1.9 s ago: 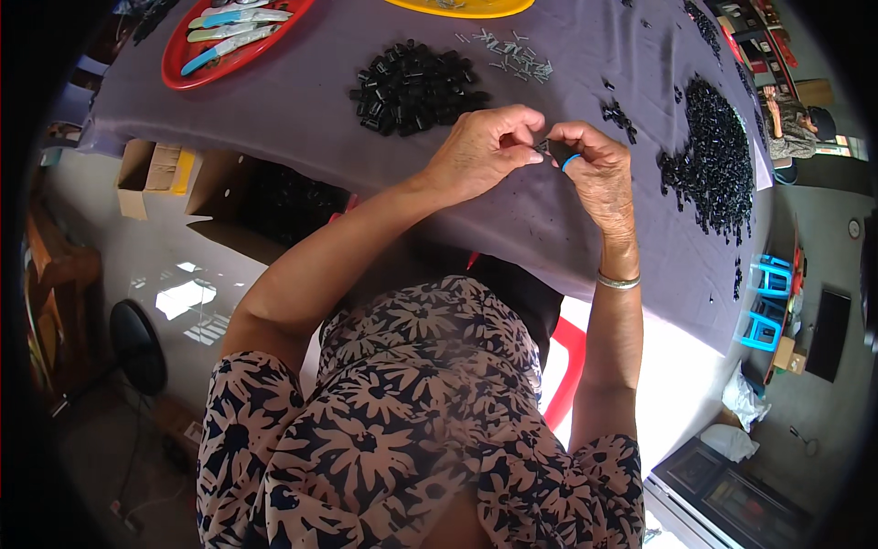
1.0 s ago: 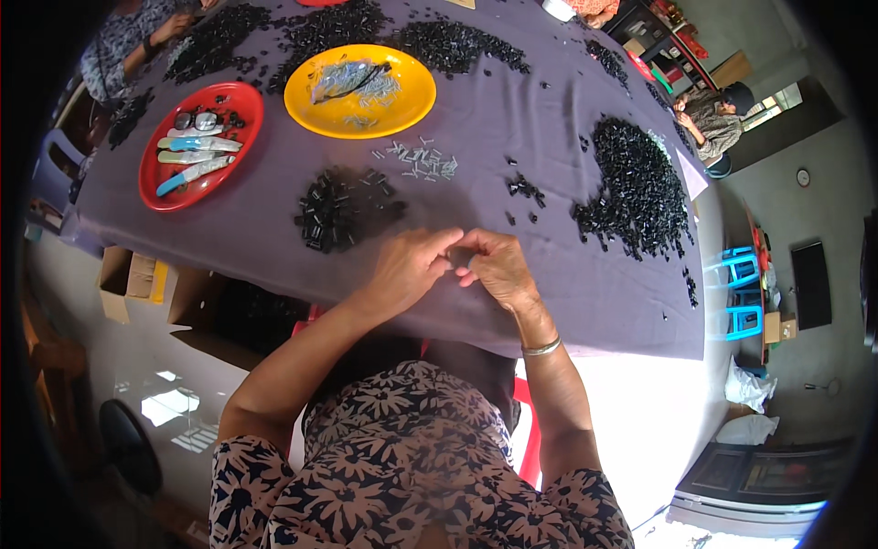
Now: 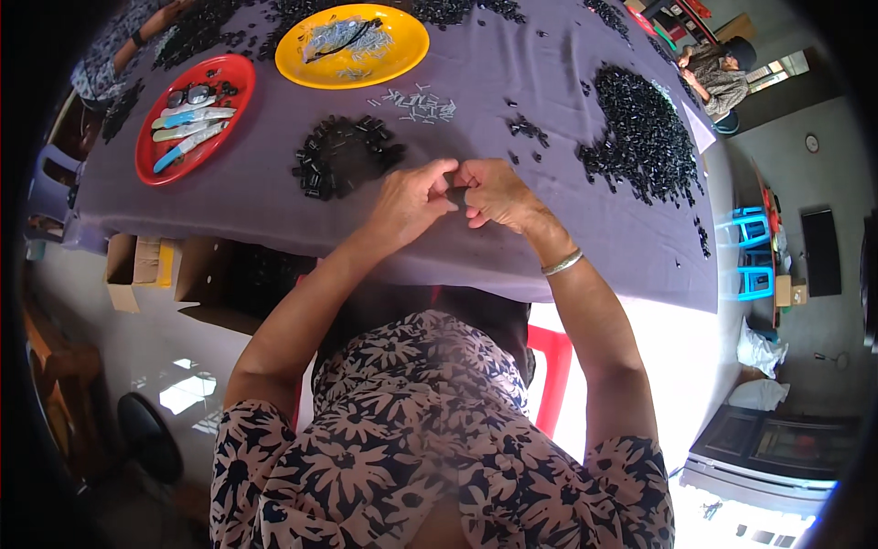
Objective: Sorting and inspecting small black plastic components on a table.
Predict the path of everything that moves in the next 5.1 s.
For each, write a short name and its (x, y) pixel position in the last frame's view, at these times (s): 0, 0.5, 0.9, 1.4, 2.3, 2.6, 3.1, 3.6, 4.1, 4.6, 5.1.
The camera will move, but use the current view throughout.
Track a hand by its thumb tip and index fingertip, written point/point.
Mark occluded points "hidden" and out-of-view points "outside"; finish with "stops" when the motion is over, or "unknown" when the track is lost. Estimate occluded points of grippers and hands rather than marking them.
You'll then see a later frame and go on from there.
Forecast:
small black plastic component: (450, 194) (397, 148) hidden hidden hidden hidden hidden hidden hidden hidden hidden
small black plastic component: hidden hidden hidden hidden (467, 152) (467, 152) (465, 157) (435, 159) stops
left hand: (450, 205)/(456, 170) (391, 156)/(393, 146) (411, 170)/(416, 158) (452, 198)/(450, 191) (449, 197)/(447, 189) (451, 197)/(449, 192) (450, 190)/(448, 175) (428, 162)/(431, 152) (436, 172)/(435, 163) stops
right hand: (464, 198)/(454, 191) (559, 175)/(550, 160) (515, 158)/(507, 144) (472, 113)/(454, 102) (506, 159)/(482, 148) (520, 151)/(499, 135) (490, 156)/(470, 146) (461, 171)/(445, 158) (489, 133)/(467, 118) (502, 135)/(484, 118) (481, 131)/(476, 130)

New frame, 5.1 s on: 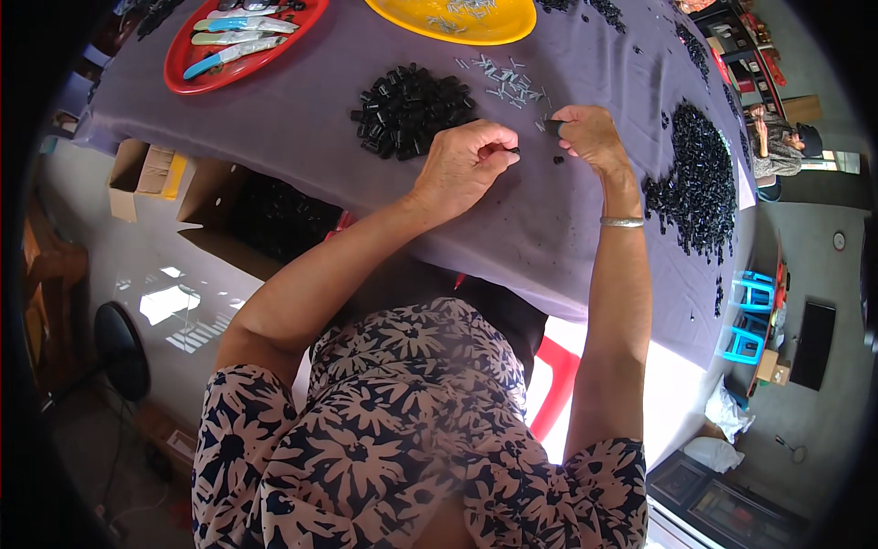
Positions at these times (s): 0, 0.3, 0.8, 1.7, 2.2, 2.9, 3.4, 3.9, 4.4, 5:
small black plastic cap: hidden hidden hidden hidden hidden hidden hidden (553, 155) (538, 156) (535, 160)
left hand: (512, 158)/(510, 147) (512, 158)/(511, 147) (513, 157)/(516, 146) (510, 160)/(510, 155) (512, 162)/(514, 153) (515, 156)/(519, 144) (511, 161)/(515, 152) (516, 161)/(520, 150) (515, 163)/(521, 153) (517, 167)/(527, 132)
right hand: (559, 129)/(552, 126) (575, 129)/(567, 121) (549, 153)/(538, 142) (542, 160)/(519, 146) (636, 167)/(629, 152) (591, 154)/(588, 141) (615, 145)/(605, 128) (566, 165)/(555, 153) (556, 167)/(544, 145) (553, 171)/(538, 148)

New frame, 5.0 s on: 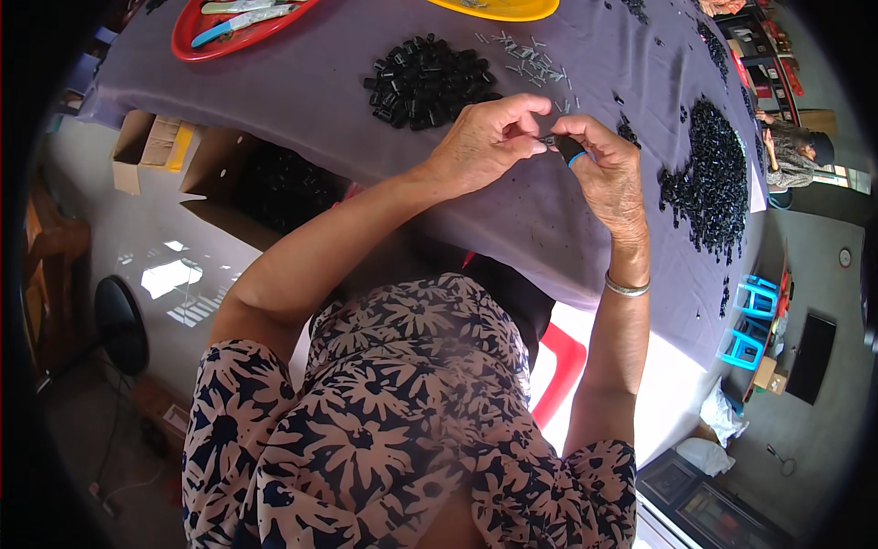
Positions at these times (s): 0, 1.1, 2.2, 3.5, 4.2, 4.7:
small black plastic component: (543, 140) (525, 172) (524, 150) hidden hidden hidden
small black plastic component: hidden hidden hidden hidden (558, 182) (536, 160)
left hand: (534, 146)/(547, 111) (523, 177)/(552, 148) (523, 161)/(527, 146) (514, 118)/(525, 99) (553, 191)/(566, 169) (533, 166)/(531, 162)
right hand: (571, 153)/(557, 128) (546, 187)/(531, 165) (536, 155)/(531, 157) (627, 148)/(619, 134) (566, 181)/(561, 162) (596, 120)/(587, 110)

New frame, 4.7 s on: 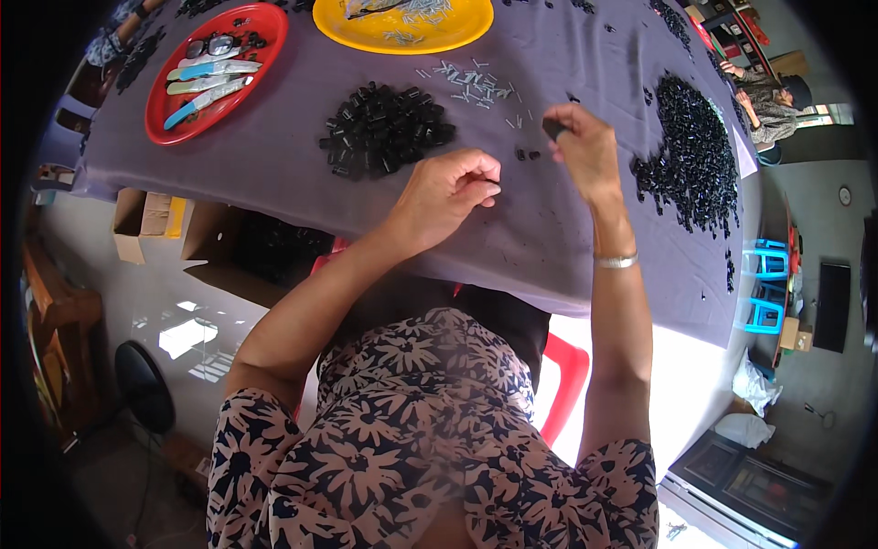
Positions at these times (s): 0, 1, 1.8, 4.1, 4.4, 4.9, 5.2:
small black plastic component: (495, 183) (494, 162) (487, 162) (478, 148) (483, 149) (484, 151) (490, 153)
small silver metal spring: hidden (503, 157) (491, 158) (485, 144) (489, 146) (491, 148) (498, 152)
small black plastic cap: hidden hidden hidden hidden hidden (559, 150) (515, 149)
left hand: (494, 189)/(492, 185) (492, 167)/(496, 159) (484, 168)/(486, 162) (484, 155)/(483, 146) (484, 157)/(484, 149) (485, 160)/(485, 150) (488, 161)/(494, 150)
right hand: (553, 126)/(542, 117) (516, 151)/(511, 146) (499, 170)/(496, 154) (602, 154)/(589, 146) (569, 160)/(542, 138) (568, 176)/(558, 156) (529, 153)/(517, 136)

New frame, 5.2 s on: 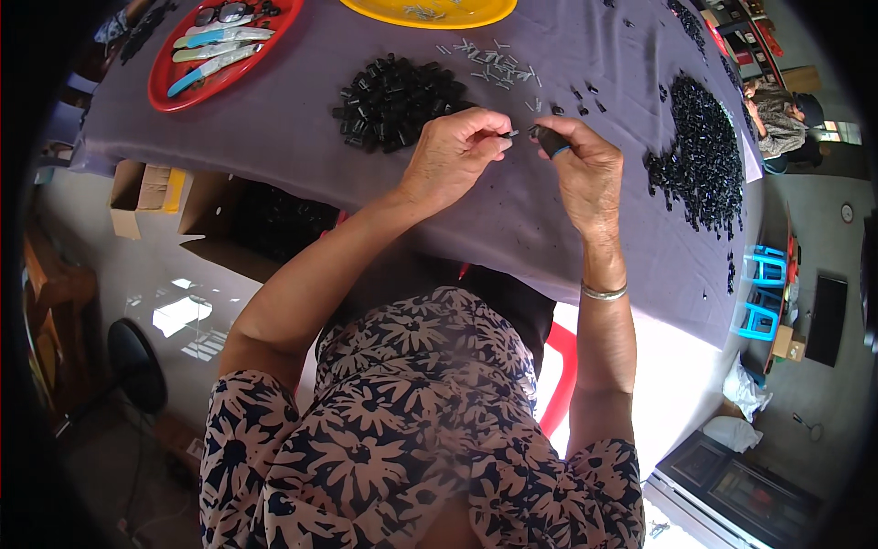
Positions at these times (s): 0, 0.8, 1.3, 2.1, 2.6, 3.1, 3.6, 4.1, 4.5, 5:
small black plastic component: (506, 135) (512, 141) (517, 175) (510, 174) (500, 160) hidden hidden hidden hidden hidden
small black plastic component: hidden hidden hidden hidden hidden hidden hidden (516, 166) (513, 146) (500, 152)
left hand: (504, 142)/(510, 132) (509, 147)/(512, 110) (512, 183)/(531, 147) (503, 182)/(519, 141) (502, 167)/(510, 132) (454, 99)/(464, 75) (499, 162)/(508, 148) (513, 178)/(520, 148) (508, 154)/(514, 140) (497, 158)/(496, 145)
right hand: (546, 137)/(536, 119) (546, 150)/(525, 130) (541, 181)/(525, 166) (513, 171)/(515, 172) (551, 156)/(544, 157) (643, 180)/(636, 185) (570, 163)/(557, 139) (527, 172)/(522, 154) (572, 127)/(551, 107) (531, 114)/(522, 104)

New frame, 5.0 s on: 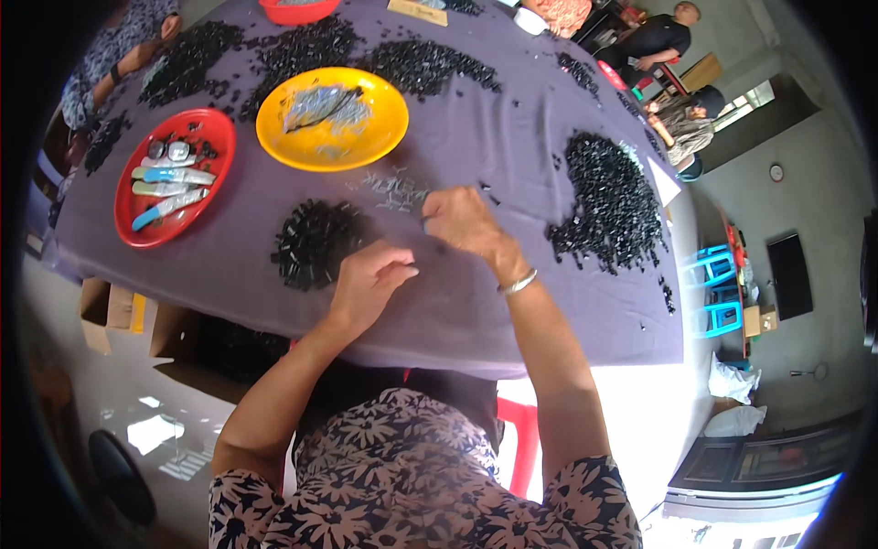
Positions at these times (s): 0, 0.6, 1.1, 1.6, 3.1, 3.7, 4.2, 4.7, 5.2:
small black plastic component: (412, 265) (412, 258) (411, 259) (416, 257) (414, 256) (415, 252) (412, 252) (402, 237) (403, 242)
small silver metal spring: hidden hidden hidden hidden (419, 254) (417, 248) (413, 248) (406, 233) (408, 238)
left hand: (411, 271)/(408, 260) (407, 265)/(405, 258) (411, 268)/(407, 259) (410, 266)/(411, 259) (409, 264)/(414, 254) (412, 261)/(412, 249) (408, 259)/(410, 246) (405, 248)/(406, 237) (404, 249)/(408, 241)
right hand: (436, 222)/(428, 214) (416, 253)/(416, 246) (423, 270)/(420, 248) (422, 260)/(423, 252) (425, 246)/(421, 245) (427, 248)/(422, 243) (429, 256)/(414, 244) (504, 236)/(494, 226) (515, 238)/(501, 219)

